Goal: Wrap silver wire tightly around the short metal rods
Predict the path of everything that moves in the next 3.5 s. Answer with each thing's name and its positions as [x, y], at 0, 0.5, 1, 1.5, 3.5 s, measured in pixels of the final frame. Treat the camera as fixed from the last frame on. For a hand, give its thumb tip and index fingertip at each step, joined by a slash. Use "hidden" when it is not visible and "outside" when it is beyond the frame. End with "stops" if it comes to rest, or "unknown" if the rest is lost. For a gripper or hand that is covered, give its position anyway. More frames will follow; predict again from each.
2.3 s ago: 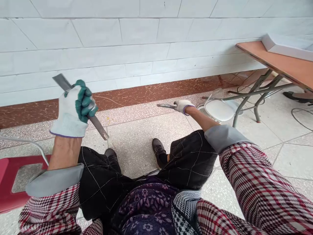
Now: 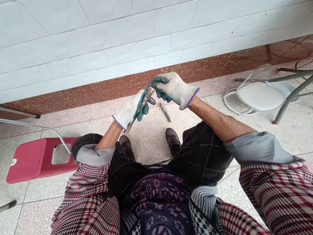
long flat metal rod: [140, 110] [139, 110] [139, 108] [137, 103] [137, 111]
thin silver wire: [148, 97] [148, 95] [144, 89] hidden [144, 98]
left hand: [145, 88]/[153, 103] [145, 89]/[150, 104] [137, 80]/[150, 94] [134, 78]/[138, 84] [149, 108]/[145, 109]

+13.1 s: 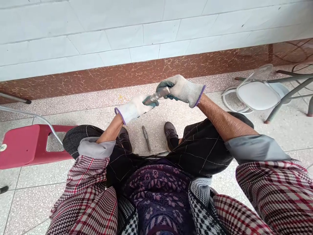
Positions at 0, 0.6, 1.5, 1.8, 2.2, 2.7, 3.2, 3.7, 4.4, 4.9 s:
long flat metal rod: [149, 101] [137, 89] [142, 83] [136, 78] [139, 89] [134, 82] [139, 79] [135, 90] [132, 88] [136, 77]
thin silver wire: [156, 97] [150, 88] [150, 79] [144, 70] [152, 87] [144, 77] [147, 73] [150, 87] [145, 84] [144, 70]
left hand: [152, 104]/[152, 105] [138, 92]/[140, 91] [145, 86]/[147, 86] [140, 80]/[141, 81] [144, 90]/[144, 90] [138, 83]/[139, 83] [145, 82]/[147, 82] [139, 91]/[141, 90] [136, 88]/[138, 87] [142, 80]/[145, 79]
right hand: [161, 93]/[158, 96] [155, 80]/[153, 82] [155, 76]/[152, 79] [150, 86]/[148, 89] [158, 77]/[155, 79] [152, 88]/[150, 92] [158, 77]/[154, 80] [157, 81]/[154, 84] [153, 88]/[152, 91] [157, 80]/[152, 83]

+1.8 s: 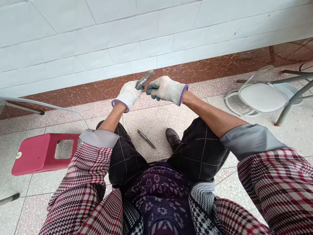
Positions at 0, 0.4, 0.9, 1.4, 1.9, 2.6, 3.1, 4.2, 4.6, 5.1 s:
long flat metal rod: [137, 87] [140, 97] [135, 90] [139, 88] [136, 98] [134, 96] [136, 87] [135, 94] [141, 90] [132, 97]
thin silver wire: [143, 80] [151, 94] [144, 86] [146, 82] [150, 95] [145, 92] [143, 80] [145, 90] [147, 84] [145, 94]
left hand: [140, 89]/[141, 89] [144, 98]/[145, 98] [139, 92]/[139, 91] [144, 90]/[147, 90] [140, 98]/[142, 98] [137, 96]/[139, 95] [142, 89]/[145, 88] [138, 95]/[140, 95] [145, 96]/[149, 94] [137, 98]/[140, 99]
right hand: [149, 94]/[148, 97] [156, 85]/[154, 88] [151, 96]/[150, 99] [156, 86]/[153, 88] [155, 89]/[153, 92] [151, 95]/[151, 99] [155, 88]/[151, 91] [152, 96]/[152, 98] [156, 85]/[153, 88] [151, 94]/[151, 97]

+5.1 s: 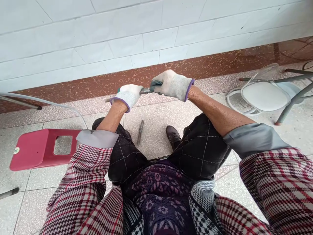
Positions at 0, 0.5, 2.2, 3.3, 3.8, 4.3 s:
long flat metal rod: [133, 93] [140, 84] [141, 85] [138, 97] [137, 88] hidden
thin silver wire: [146, 91] [147, 77] [148, 77] [152, 98] [150, 82] [158, 88]
left hand: [138, 94]/[140, 95] [147, 91]/[150, 89] [146, 89]/[147, 90] [138, 98]/[140, 97] [137, 90]/[138, 90] unknown

